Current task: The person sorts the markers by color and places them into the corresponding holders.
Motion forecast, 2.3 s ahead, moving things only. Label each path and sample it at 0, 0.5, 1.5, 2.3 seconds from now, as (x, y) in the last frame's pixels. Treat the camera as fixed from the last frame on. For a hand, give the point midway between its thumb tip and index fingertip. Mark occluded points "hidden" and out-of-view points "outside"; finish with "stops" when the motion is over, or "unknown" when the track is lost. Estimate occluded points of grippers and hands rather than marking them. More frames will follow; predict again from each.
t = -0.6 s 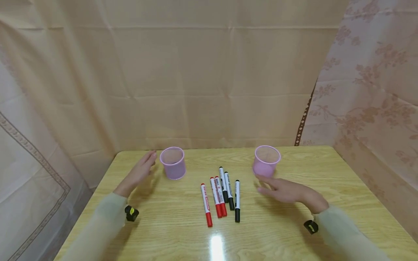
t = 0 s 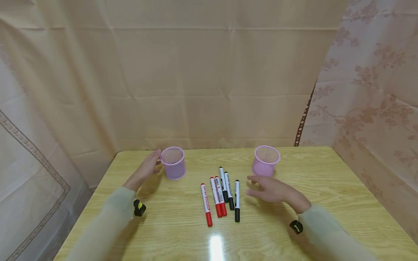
white marker with black cap: (237, 201) (237, 201) (250, 200) (250, 200)
left hand: (162, 150) (165, 149) (172, 151) (172, 150)
right hand: (247, 184) (242, 188) stops

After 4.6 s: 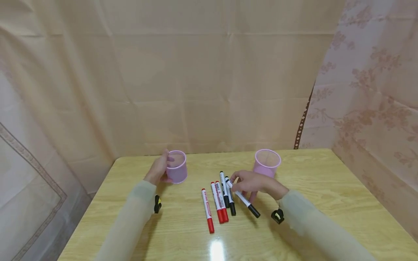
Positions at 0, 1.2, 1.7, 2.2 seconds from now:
white marker with black cap: (244, 199) (220, 187) (213, 183) (205, 176)
right hand: (231, 187) (210, 176) (205, 169) (200, 162)

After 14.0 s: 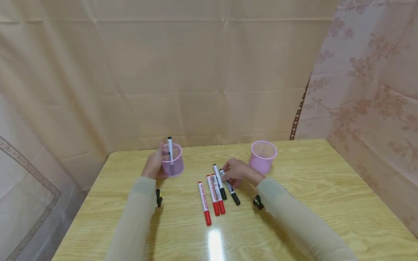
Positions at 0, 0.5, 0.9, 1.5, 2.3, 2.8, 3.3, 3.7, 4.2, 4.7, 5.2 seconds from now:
white marker with black cap: (230, 187) (230, 187) (230, 187) (231, 187) (227, 179) (217, 170) (201, 163) (197, 162) (188, 158) (177, 152) (173, 148)
right hand: (224, 176) (223, 176) (223, 176) (224, 176) (218, 167) (208, 158) (197, 152) (193, 152) (184, 150) (173, 147) (171, 143)

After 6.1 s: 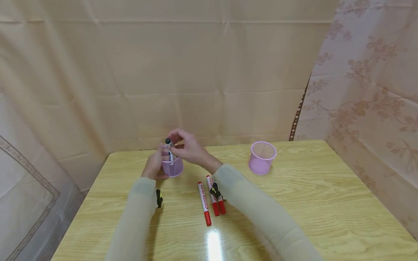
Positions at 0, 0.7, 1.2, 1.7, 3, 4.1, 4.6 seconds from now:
white marker with black cap: (171, 149) (169, 154) stops
right hand: (170, 144) (168, 150) (168, 156) (169, 159) stops

